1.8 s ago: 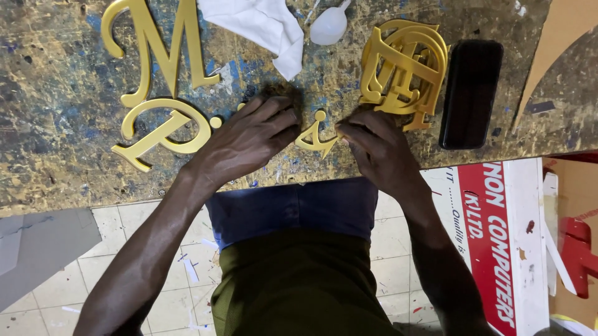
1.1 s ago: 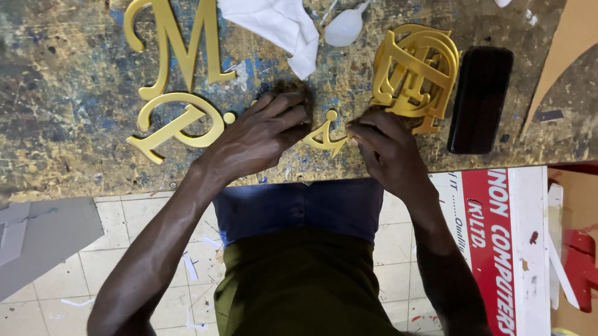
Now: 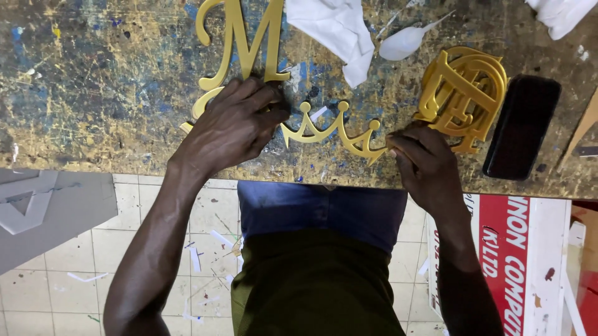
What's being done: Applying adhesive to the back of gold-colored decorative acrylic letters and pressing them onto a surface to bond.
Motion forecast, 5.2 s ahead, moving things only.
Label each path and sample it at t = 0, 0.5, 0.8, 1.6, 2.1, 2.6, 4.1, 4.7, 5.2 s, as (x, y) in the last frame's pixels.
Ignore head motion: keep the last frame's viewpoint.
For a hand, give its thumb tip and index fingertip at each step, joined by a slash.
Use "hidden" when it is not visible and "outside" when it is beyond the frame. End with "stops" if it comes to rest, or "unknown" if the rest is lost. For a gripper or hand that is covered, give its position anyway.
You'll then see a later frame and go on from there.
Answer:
left hand: (273, 124)/(285, 121) (265, 128)/(284, 119) (260, 126)/(287, 119) (261, 116)/(286, 120) (267, 121)/(292, 123) (281, 155)/(282, 150) (283, 146)/(285, 149) (280, 145)/(288, 145) (281, 145)/(287, 144)

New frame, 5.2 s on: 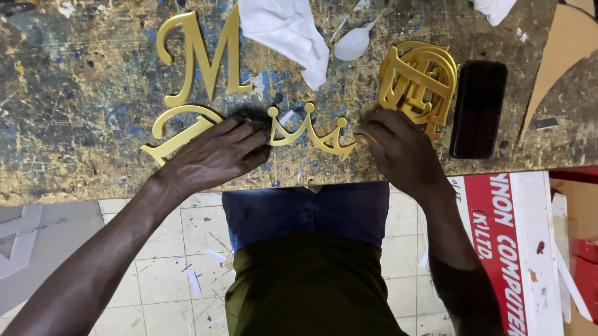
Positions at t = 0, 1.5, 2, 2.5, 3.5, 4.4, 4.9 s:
left hand: (255, 152)/(261, 150) (250, 157)/(259, 156) (244, 140)/(262, 138) (252, 118)/(274, 118) (264, 116)/(279, 119) (258, 112)/(284, 118) (250, 112)/(284, 115)
right hand: (361, 138)/(358, 126) (353, 122)/(337, 127) (354, 126)/(340, 128) (355, 129)/(340, 126) (357, 129)/(334, 126) (350, 127)/(333, 124) (379, 139)/(354, 125)

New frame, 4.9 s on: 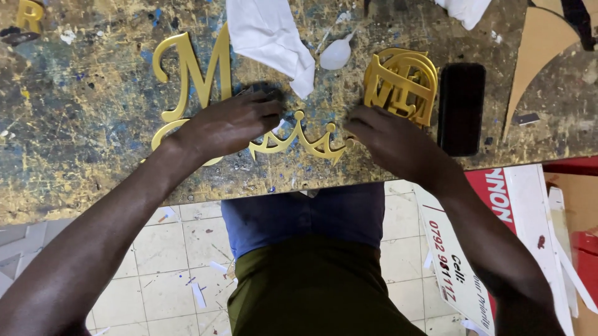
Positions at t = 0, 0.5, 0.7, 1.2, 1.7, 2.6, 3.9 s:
left hand: (243, 121)/(277, 123) (242, 120)/(277, 124) (244, 117)/(278, 124) (249, 122)/(274, 127) (253, 121)/(270, 126) (238, 124)/(276, 121) (213, 141)/(242, 130)
right hand: (368, 140)/(344, 128) (359, 149)/(343, 144) (357, 146)/(343, 143) (353, 146)/(341, 144) (358, 147)/(344, 147) (356, 149)/(342, 143) (313, 123)/(289, 123)

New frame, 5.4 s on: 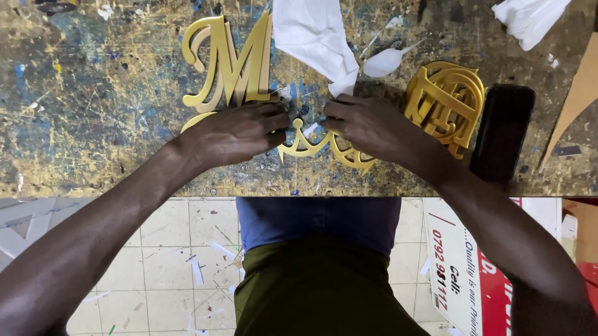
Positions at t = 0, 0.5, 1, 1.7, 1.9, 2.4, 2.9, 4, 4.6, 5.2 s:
gold acrylic crown cutout: (328, 144) (329, 143) (327, 144) (332, 143) (330, 143) (332, 142) (331, 143) (339, 141) (335, 132) (335, 130)
left hand: (262, 134)/(284, 139) (251, 133)/(284, 137) (260, 155)/(279, 157) (277, 158)/(285, 158) (276, 160)/(284, 162) (272, 162)/(285, 163) (262, 159)/(283, 159) (281, 150)/(291, 152) (278, 147)/(288, 151) (309, 149)/(304, 146)
right hand: (350, 126)/(328, 126) (347, 126)/(326, 123) (347, 126)/(326, 126) (364, 163)/(358, 159) (362, 175)/(354, 167) (363, 177)/(353, 170) (361, 175)/(350, 165) (391, 172)/(386, 164) (389, 157)/(382, 153) (361, 148)/(355, 149)

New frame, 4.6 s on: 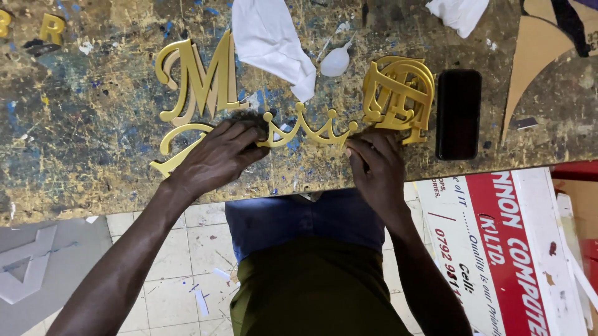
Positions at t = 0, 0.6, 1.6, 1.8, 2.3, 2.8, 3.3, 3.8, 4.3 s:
left hand: (251, 151)/(262, 154) (279, 148)/(274, 146) (279, 144)/(275, 144) (281, 143)/(275, 142) (278, 146)/(275, 144) stops
right hand: (351, 146)/(345, 143) (326, 142)/(321, 143) (328, 141)/(321, 144) (329, 142)/(322, 145) (327, 142)/(323, 147) (318, 135)/(309, 134) (319, 140)/(310, 136) (306, 133)/(301, 125) (306, 133)/(302, 131)

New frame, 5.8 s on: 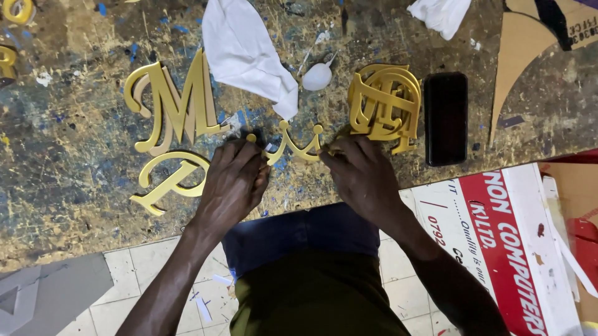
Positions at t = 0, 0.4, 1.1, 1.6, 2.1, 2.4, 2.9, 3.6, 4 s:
right hand: (329, 162)/(318, 152) (329, 168)/(318, 159) (342, 159)/(334, 154) (340, 165)/(329, 155) (292, 171)/(273, 165) (293, 169)/(277, 166) (293, 166)/(277, 166) (286, 160)/(264, 156) (295, 177)/(273, 171)

